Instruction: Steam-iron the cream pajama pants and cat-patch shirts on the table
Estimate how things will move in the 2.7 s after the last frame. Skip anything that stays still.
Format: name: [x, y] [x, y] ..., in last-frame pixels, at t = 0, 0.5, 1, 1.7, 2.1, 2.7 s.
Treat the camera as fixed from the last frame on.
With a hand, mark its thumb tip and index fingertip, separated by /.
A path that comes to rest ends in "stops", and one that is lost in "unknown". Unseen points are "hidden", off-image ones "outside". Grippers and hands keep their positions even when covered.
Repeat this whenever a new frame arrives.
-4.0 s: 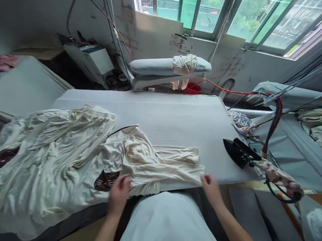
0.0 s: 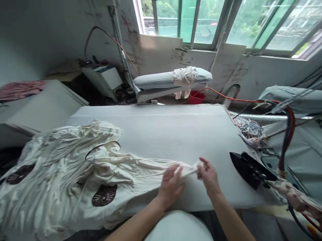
cream button-up shirt with cat patch: [113, 179] [97, 187] [112, 182] [118, 184] [121, 176] [116, 185]
black steam iron: [249, 170] [249, 170] [249, 170] [249, 170] [249, 170] [240, 171]
left hand: [177, 180]/[178, 169] [89, 170]/[93, 163] [118, 209]/[122, 201] [129, 163]/[127, 164] [186, 168]/[189, 167] [196, 164]/[193, 156]
right hand: [202, 161]/[204, 157] [189, 157]/[189, 156] [204, 183]/[202, 182] [181, 175]/[177, 169] [194, 182]/[192, 181] [228, 162]/[231, 164]

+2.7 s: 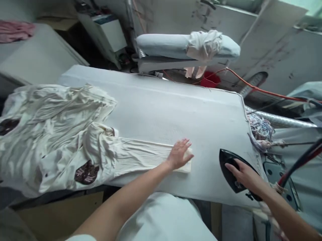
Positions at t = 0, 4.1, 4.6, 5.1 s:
cream button-up shirt with cat patch: [98, 159] [160, 91] [157, 131] [157, 131]
black steam iron: [235, 171] [222, 166] stops
right hand: [226, 159]/[227, 161] [257, 106]/[243, 109] [197, 155]/[198, 158] [188, 171]/[190, 172]

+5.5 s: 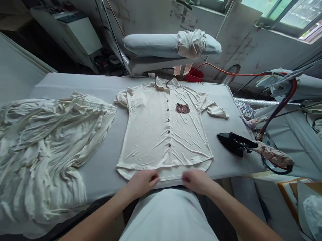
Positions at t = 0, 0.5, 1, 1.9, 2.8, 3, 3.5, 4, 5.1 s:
cream button-up shirt with cat patch: [168, 131] [168, 129] [171, 130] [171, 131] [160, 131] [155, 133] [147, 130] [163, 132] [168, 169]
black steam iron: [234, 143] [234, 143] [237, 145] [218, 166] [133, 176] [138, 169] [167, 109] [189, 163] [238, 140]
left hand: [158, 181]/[157, 183] [172, 159]/[170, 160] [167, 165]/[168, 159] [172, 168]/[173, 169] [109, 174]/[112, 176] [106, 177]/[110, 178] [98, 178]/[102, 177] [109, 169]/[109, 173] [133, 199]/[134, 188]
right hand: [187, 184]/[184, 183] [179, 165]/[178, 166] [239, 141]/[237, 135] [212, 167]/[220, 168] [121, 181]/[131, 177] [122, 173]/[135, 171] [159, 100]/[163, 104] [182, 161]/[186, 164] unknown

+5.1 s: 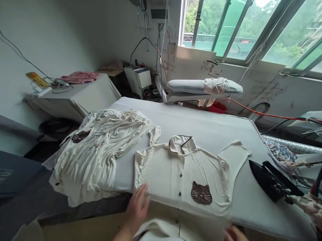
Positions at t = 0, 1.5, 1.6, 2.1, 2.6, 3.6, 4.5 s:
cream button-up shirt with cat patch: [181, 184] [181, 167] [181, 171] [180, 174] [179, 176] [173, 166] [185, 174]
black steam iron: [269, 181] [269, 181] [269, 181] [269, 181] [269, 181] [269, 181] [262, 177]
left hand: [146, 199]/[148, 190] [170, 139]/[167, 143] [171, 143]/[167, 145] [161, 151]/[164, 150] [173, 146]/[170, 146] [163, 139]/[159, 141] [198, 141]/[194, 143]

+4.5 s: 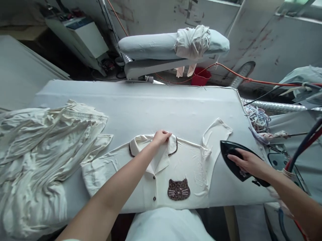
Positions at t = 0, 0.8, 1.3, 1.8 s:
cream button-up shirt with cat patch: [158, 179] [148, 185] [150, 179] [135, 183]
black steam iron: [239, 161] [167, 161] [151, 139] [144, 170]
left hand: [173, 133]/[169, 136] [171, 133]/[171, 131] [136, 137]/[135, 138] [139, 138]/[140, 138]
right hand: [228, 153]/[232, 155] [159, 151]/[164, 154] [140, 146]/[146, 143] [134, 167]/[141, 169]

